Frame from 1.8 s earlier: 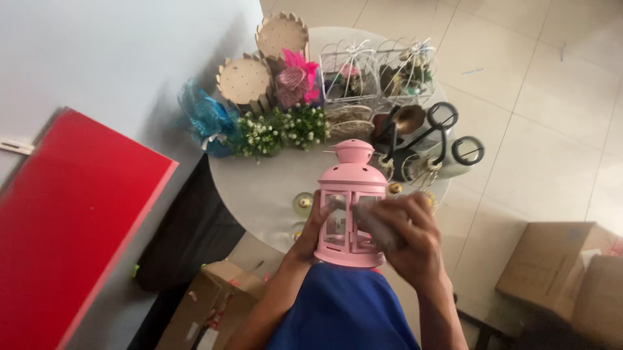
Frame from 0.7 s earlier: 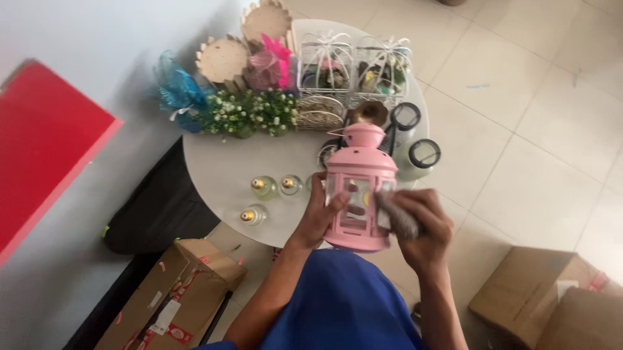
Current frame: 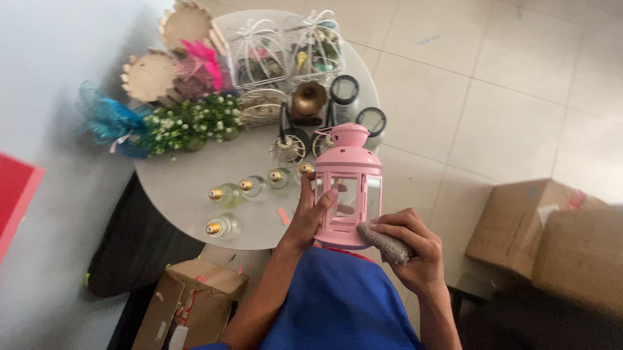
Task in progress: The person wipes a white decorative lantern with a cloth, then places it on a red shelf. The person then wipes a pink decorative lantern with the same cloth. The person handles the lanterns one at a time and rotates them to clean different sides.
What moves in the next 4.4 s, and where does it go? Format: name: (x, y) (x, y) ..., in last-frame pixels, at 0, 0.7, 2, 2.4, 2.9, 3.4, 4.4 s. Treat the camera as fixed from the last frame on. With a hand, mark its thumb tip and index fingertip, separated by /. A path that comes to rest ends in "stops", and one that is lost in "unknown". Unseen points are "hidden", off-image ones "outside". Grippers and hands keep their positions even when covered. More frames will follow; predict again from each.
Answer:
pink decorative lantern: (348, 189) (326, 218) (288, 226) (291, 226) (292, 223) (293, 232) (274, 224)
grey cleaning cloth: (385, 243) (345, 274) (280, 290) (288, 278) (291, 264) (292, 258) (264, 279)
left hand: (332, 193)/(325, 177) (310, 219)/(310, 201) (267, 226)/(289, 200) (270, 227)/(286, 196) (273, 224)/(283, 193) (267, 227)/(285, 202) (255, 218)/(271, 191)
right hand: (378, 247)/(372, 225) (340, 274)/(342, 255) (281, 289)/(273, 269) (285, 274)/(283, 256) (291, 259)/(285, 243) (294, 255)/(288, 236) (267, 281)/(255, 260)

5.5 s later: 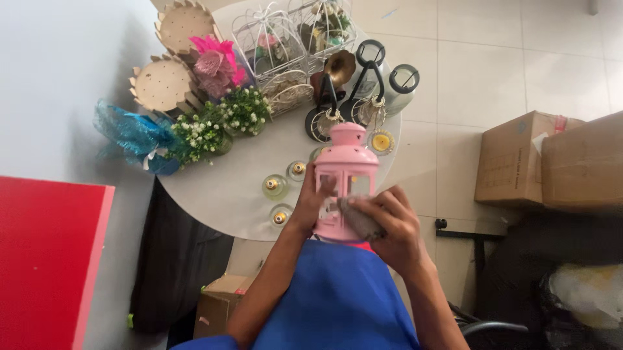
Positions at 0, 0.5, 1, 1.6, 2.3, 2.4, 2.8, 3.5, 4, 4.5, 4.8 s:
pink decorative lantern: (346, 185) (347, 194) (353, 201) (353, 195) (349, 192) (341, 183) (351, 189) (349, 189) (351, 193) (342, 183) (346, 189)
grey cleaning cloth: (360, 219) (365, 211) (380, 218) (365, 208) (360, 213) (354, 230) (367, 199) (366, 202) (375, 207) (353, 239) (354, 211)
left hand: (333, 176)/(330, 157) (338, 187)/(330, 165) (324, 185)/(333, 163) (340, 189)/(330, 158) (340, 189)/(326, 155) (332, 180)/(316, 151) (332, 181)/(325, 155) (313, 175)/(338, 168) (324, 176)/(327, 163) (324, 172)/(319, 152) (331, 175)/(322, 156)
right hand: (363, 221)/(353, 199) (363, 218)/(358, 194) (378, 219)/(370, 195) (368, 218)/(357, 189) (366, 221)/(353, 193) (360, 238)/(343, 214) (374, 208)/(363, 179) (359, 202)/(360, 179) (369, 206)/(369, 183) (352, 242)/(344, 222) (357, 219)/(349, 194)

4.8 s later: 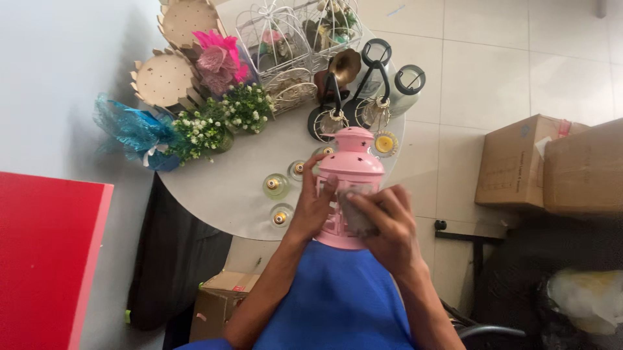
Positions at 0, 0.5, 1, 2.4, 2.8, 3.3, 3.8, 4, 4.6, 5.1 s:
pink decorative lantern: (349, 190) (349, 193) (354, 206) (347, 193) (343, 186) (341, 185) (338, 189) (340, 189) (350, 188) (345, 195)
grey cleaning cloth: (357, 213) (367, 212) (373, 247) (359, 206) (356, 204) (352, 207) (383, 194) (368, 201) (384, 194) (378, 201)
left hand: (334, 175)/(326, 156) (309, 171)/(341, 161) (318, 175)/(347, 168) (325, 173)/(329, 153) (319, 173)/(322, 148) (308, 171)/(319, 149) (294, 173)/(322, 152) (303, 174)/(318, 152) (306, 171)/(326, 158) (314, 172)/(336, 169)
right hand: (359, 221)/(352, 195) (363, 219)/(357, 192) (364, 251)/(364, 227) (355, 211)/(354, 192) (358, 209)/(353, 189) (341, 208)/(344, 192) (373, 190)/(378, 172) (359, 203)/(363, 183) (373, 197)/(379, 171) (372, 198)/(374, 177)

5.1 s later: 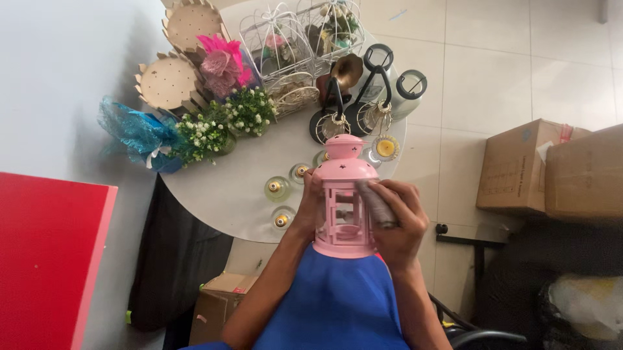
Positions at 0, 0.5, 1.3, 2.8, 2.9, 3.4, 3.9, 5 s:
pink decorative lantern: (345, 197) (344, 195) (350, 200) (351, 198) (352, 199) (356, 204) (359, 204) (353, 202)
grey cleaning cloth: (377, 204) (358, 203) (349, 214) (379, 204) (364, 209) (383, 209) (366, 211) (389, 207)
left hand: (313, 175)/(336, 172) (327, 177)/(320, 170) (319, 177)/(336, 173) (333, 180)/(327, 172) (337, 181)/(328, 171) (322, 184)/(353, 183) (339, 185)/(337, 171) (333, 192)/(338, 171)
right hand: (371, 201)/(373, 180) (358, 205)/(354, 181) (345, 215)/(343, 193) (369, 199)/(373, 182) (363, 206)/(362, 187) (372, 206)/(378, 187) (359, 215)/(361, 191) (381, 202)/(385, 184)

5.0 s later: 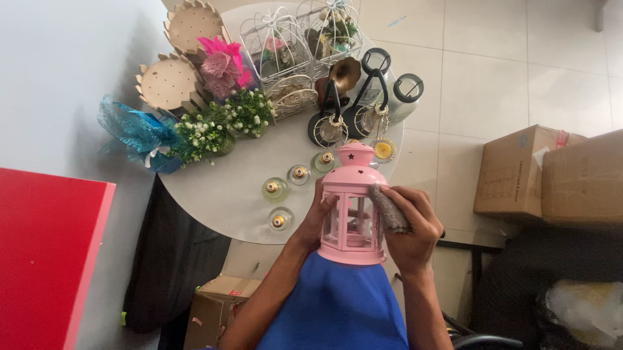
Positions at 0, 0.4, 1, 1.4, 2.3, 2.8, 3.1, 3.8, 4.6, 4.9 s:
pink decorative lantern: (353, 204) (349, 200) (355, 203) (353, 207) (350, 210) (349, 207) (347, 213) (346, 209) (346, 211) (347, 224)
grey cleaning cloth: (388, 209) (377, 208) (391, 205) (359, 212) (396, 197) (357, 200) (386, 200) (349, 203) (366, 202) (390, 192)
left hand: (333, 193)/(339, 174) (341, 199)/(326, 171) (318, 185)/(332, 179) (333, 191)/(330, 182) (336, 205)/(335, 169) (349, 213)/(329, 170) (338, 211)/(331, 171) (339, 209)/(328, 174) (340, 212)/(328, 173) (312, 211)/(341, 191)
right hand: (380, 204)/(385, 186) (374, 204)/(373, 184) (379, 203)/(384, 181) (356, 214)/(356, 191) (389, 194)/(388, 177) (359, 217)/(357, 186) (378, 201)/(379, 179) (349, 216)/(343, 191) (362, 203)/(357, 187) (393, 196)/(378, 183)

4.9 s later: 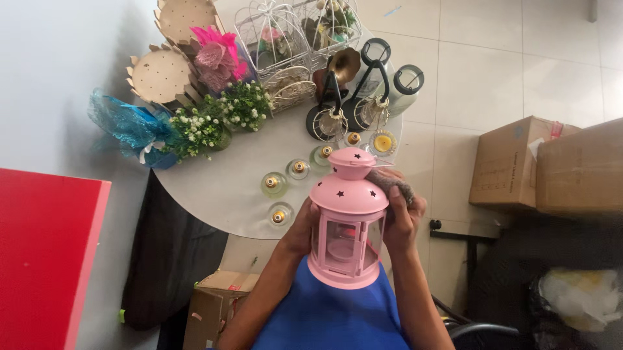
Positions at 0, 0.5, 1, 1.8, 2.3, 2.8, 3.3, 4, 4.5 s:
pink decorative lantern: (348, 218) (347, 218) (365, 211) (381, 194) (391, 188) (390, 199) (384, 230) (444, 276) (479, 269)
grey cleaning cloth: (390, 185) (394, 193) (416, 188) (428, 162) (441, 152) (428, 166) (405, 194) (480, 240) (518, 244)
left hand: (312, 205)/(340, 184) (314, 209)/(339, 182) (329, 187)/(339, 182) (377, 214)/(367, 177) (386, 209)/(373, 172) (399, 218)/(367, 186) (397, 242)/(367, 218) (445, 293)/(428, 262) (489, 286)/(459, 249)
right hand: (393, 189)/(378, 176) (399, 200)/(384, 187) (418, 191)/(408, 174) (426, 163)/(412, 153) (443, 154)/(423, 149) (430, 168)/(413, 157) (406, 193)/(390, 184) (476, 238)/(461, 234) (525, 247)/(505, 235)

